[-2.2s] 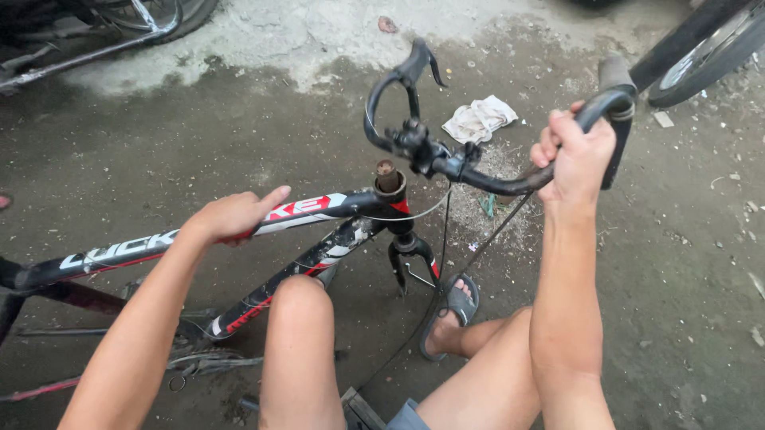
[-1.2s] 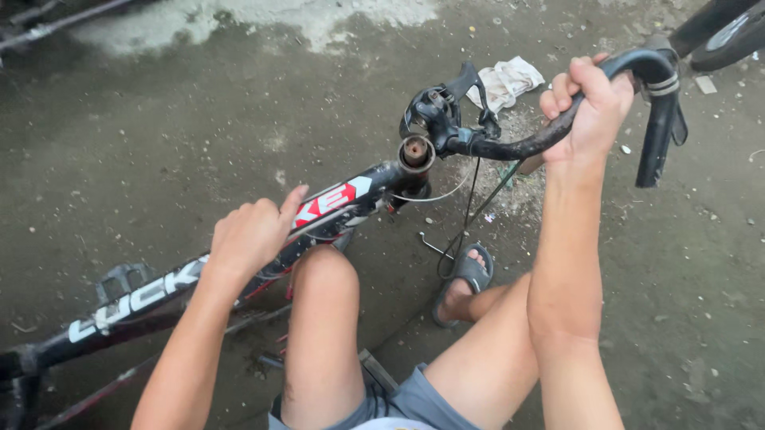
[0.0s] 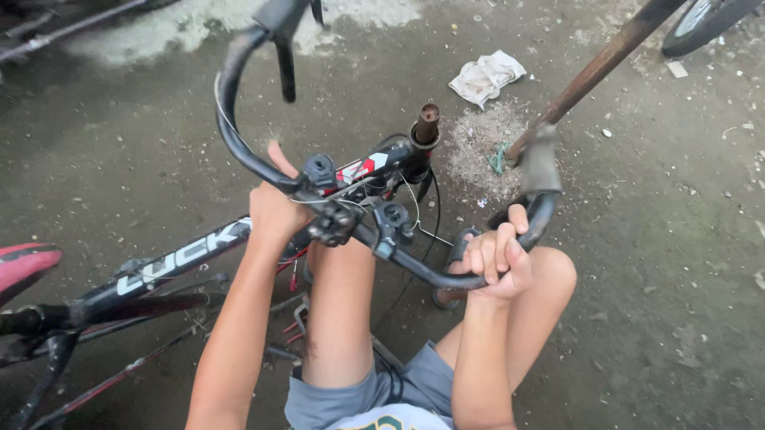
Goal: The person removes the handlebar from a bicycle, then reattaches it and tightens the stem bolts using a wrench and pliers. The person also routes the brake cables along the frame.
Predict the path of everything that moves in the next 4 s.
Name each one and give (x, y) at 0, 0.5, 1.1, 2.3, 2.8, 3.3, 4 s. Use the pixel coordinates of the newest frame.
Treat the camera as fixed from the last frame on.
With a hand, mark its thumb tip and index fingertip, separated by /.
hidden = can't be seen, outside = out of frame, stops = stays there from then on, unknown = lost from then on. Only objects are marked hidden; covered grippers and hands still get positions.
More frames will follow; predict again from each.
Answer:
black drop handlebar with stem: (338, 217) (347, 214) (350, 209) (419, 131) (408, 124) (406, 129) (409, 138)
black and red bicycle frame: (249, 229) (250, 230) (247, 230) (249, 230) (260, 230) (261, 227) (264, 235)
left hand: (316, 195)/(270, 140) (316, 184)/(282, 136) (316, 185)/(296, 142) (302, 180)/(285, 177) (307, 183)/(290, 180) (311, 183)/(293, 179) (324, 167)/(306, 158)
right hand: (511, 245)/(518, 231) (462, 223)/(457, 213) (428, 274)/(437, 253) (436, 215)/(445, 228) (434, 206)/(444, 222) (430, 209)/(441, 226) (434, 210)/(437, 193)

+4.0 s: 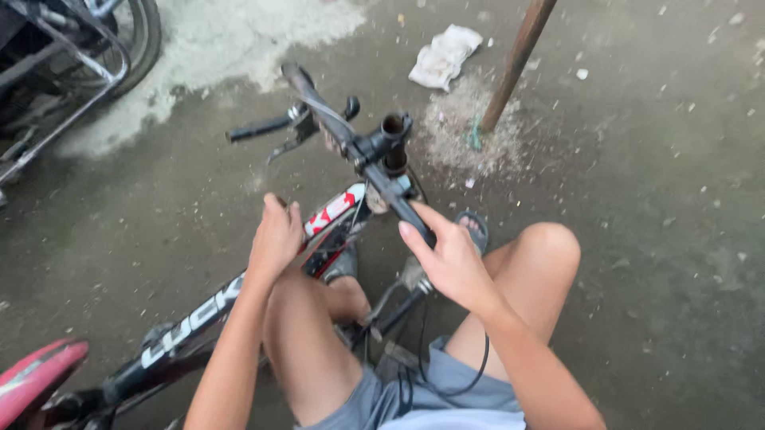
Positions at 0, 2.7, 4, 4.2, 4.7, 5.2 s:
black drop handlebar with stem: (357, 152) (340, 153) (360, 163) (359, 158) (368, 155) (368, 156)
black and red bicycle frame: (249, 281) (243, 233) stops
red-handled pliers: hidden hidden (374, 332) (409, 302) (663, 86) (544, 110)
left hand: (294, 197)/(276, 192) (320, 124)/(304, 121) (341, 127)/(287, 98) (341, 127)/(285, 99) (349, 125)/(290, 96) (349, 127)/(297, 99)
right hand: (399, 217)/(402, 197) (395, 301)/(396, 297) (382, 331)/(380, 322) (438, 285)/(444, 279) (700, 90)/(656, 77) (536, 103)/(522, 129)

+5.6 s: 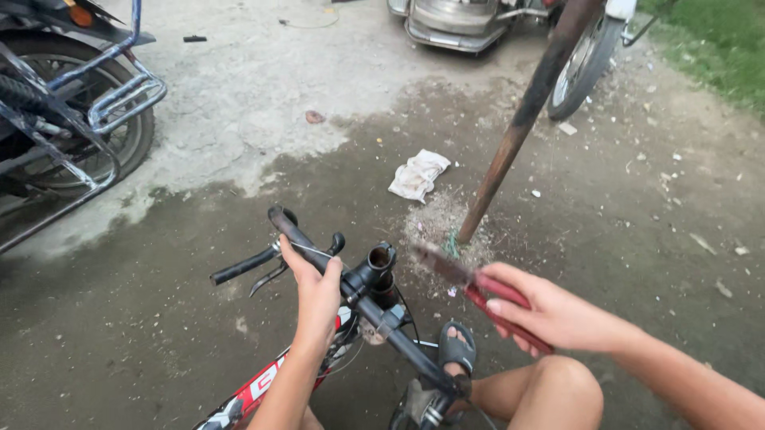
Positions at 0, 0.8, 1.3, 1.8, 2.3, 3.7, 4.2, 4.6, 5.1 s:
red-handled pliers: (478, 287) (435, 268) (433, 258) (438, 258) (419, 276) (447, 239) (423, 317) (415, 339) (427, 332)
left hand: (337, 261)/(284, 236) (344, 263)/(291, 240) (343, 261)/(292, 239) (343, 262)/(293, 240) (342, 261)/(292, 239) (331, 256)/(300, 240) (336, 255)/(300, 238) (329, 262)/(302, 232) (328, 264)/(311, 235)
right hand: (490, 312)/(477, 284) (449, 286)/(456, 268) (445, 287)/(457, 272) (440, 287)/(451, 271) (427, 299)/(438, 282) (448, 279)/(459, 270) (416, 366)/(449, 337) (410, 376)/(433, 350) (422, 369)/(433, 344)

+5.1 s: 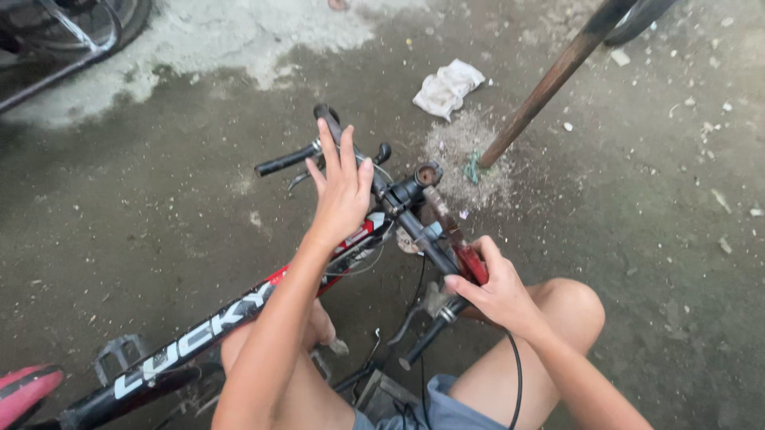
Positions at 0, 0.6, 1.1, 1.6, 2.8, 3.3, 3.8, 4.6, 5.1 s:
red-handled pliers: (459, 245) (447, 211) (473, 190) (438, 210) (463, 198) (486, 171) (457, 196) (462, 186) (505, 151)
right hand: (448, 277)/(462, 256) (454, 235)/(468, 219) (465, 218)/(482, 206) (449, 231)/(461, 218) (467, 217)/(477, 207) (476, 188)/(484, 187) (466, 213)/(480, 204) (458, 208)/(475, 198) (478, 187)/(491, 182)

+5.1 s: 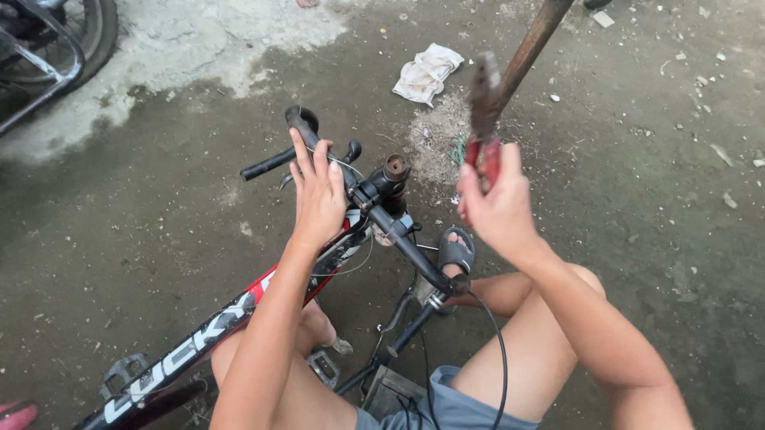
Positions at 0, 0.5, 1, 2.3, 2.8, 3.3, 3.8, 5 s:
black and red bicycle frame: (252, 294) (252, 294) (252, 294) (252, 294) (247, 322) (245, 319) (257, 309) (262, 300)
red-handled pliers: (483, 136) (443, 177) (432, 186) (486, 231) (468, 313) (418, 310) (430, 321) hidden
left hand: (332, 167)/(328, 144) (333, 166)/(329, 143) (333, 169)/(327, 146) (330, 204)/(299, 180) (331, 240)/(299, 265) (329, 241)/(296, 265) (329, 234)/(297, 261) (331, 244)/(302, 269)
right hand: (460, 177)/(473, 169) (439, 199)/(456, 189) (437, 201)/(452, 191) (470, 232)/(487, 218) (446, 293)/(453, 295) (417, 298)/(417, 312) (412, 305)/(411, 317) (447, 242)/(444, 237)

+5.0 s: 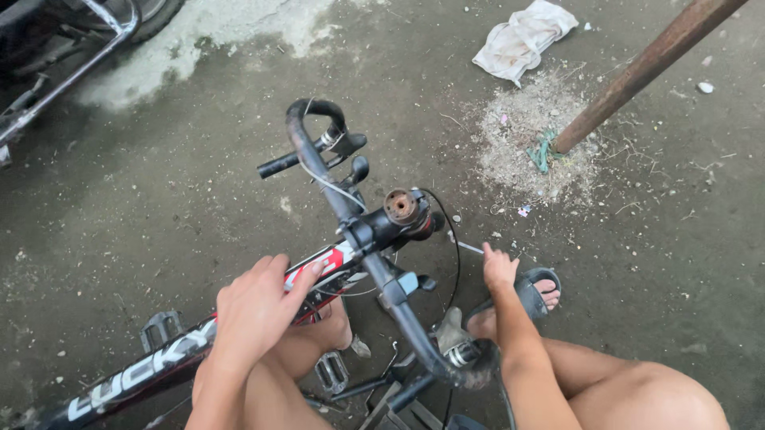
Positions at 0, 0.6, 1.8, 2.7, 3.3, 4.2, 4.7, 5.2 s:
black drop handlebar with stem: (360, 236) (360, 236) (360, 236) (365, 241) (367, 246) (377, 248) (372, 245) (368, 243)
silver offset wrench: (473, 248) (646, 130) (499, 226) (499, 196) (463, 214) (500, 190) stops
left hand: (315, 267)/(285, 286) (330, 266)/(315, 251) (361, 258)/(340, 215) (366, 274)/(335, 231) (375, 282)/(332, 224) (397, 297)/(328, 193) (396, 295)/(344, 194) (384, 294)/(335, 196)
right hand: (488, 252)/(485, 244) (657, 166)/(652, 158) (533, 218)/(530, 207) (503, 191)/(507, 185) (465, 203)/(465, 200) (489, 205)/(502, 167) (502, 192)/(502, 170) (494, 203)/(504, 178)

